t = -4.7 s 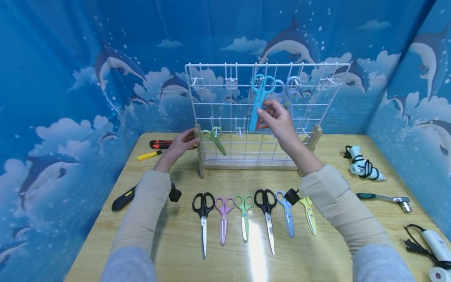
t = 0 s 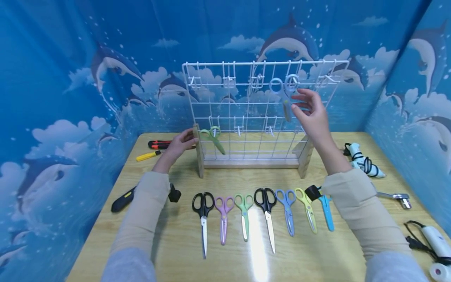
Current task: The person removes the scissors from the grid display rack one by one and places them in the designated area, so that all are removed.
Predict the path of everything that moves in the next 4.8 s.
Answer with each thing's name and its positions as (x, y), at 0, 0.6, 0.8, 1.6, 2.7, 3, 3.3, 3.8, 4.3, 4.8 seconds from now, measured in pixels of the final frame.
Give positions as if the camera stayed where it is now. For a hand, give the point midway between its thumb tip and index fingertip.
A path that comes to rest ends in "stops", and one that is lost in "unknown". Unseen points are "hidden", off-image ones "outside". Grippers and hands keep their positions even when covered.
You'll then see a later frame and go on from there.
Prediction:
pale periwinkle blue scissors: (285, 95) (283, 97) (284, 98) (242, 147) (176, 218) stops
right hand: (295, 96) (286, 97) (285, 98) (243, 149) (176, 219) (178, 220) (181, 212) (218, 154) (217, 145) (212, 148)

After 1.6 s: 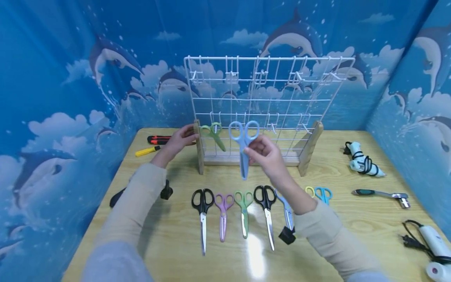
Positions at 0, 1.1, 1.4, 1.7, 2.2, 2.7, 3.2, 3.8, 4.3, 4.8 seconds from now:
pale periwinkle blue scissors: (244, 145) (176, 214) stops
light green scissors: (215, 135) (215, 135) (215, 135) (215, 135) (215, 135) (212, 134) (212, 141) (223, 141) (327, 163) (360, 205)
right hand: (245, 147) (175, 216) (177, 217) (181, 209) (219, 152) (218, 142) (213, 145) (225, 147) (329, 169) (362, 205)

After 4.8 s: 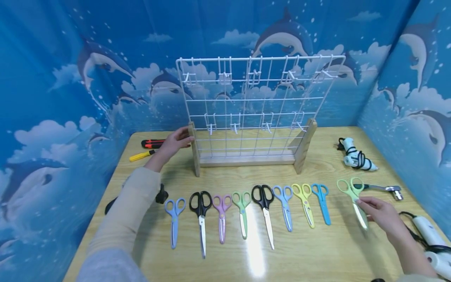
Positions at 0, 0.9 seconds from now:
light green scissors: (355, 200) (347, 211)
right hand: (357, 200) (350, 211)

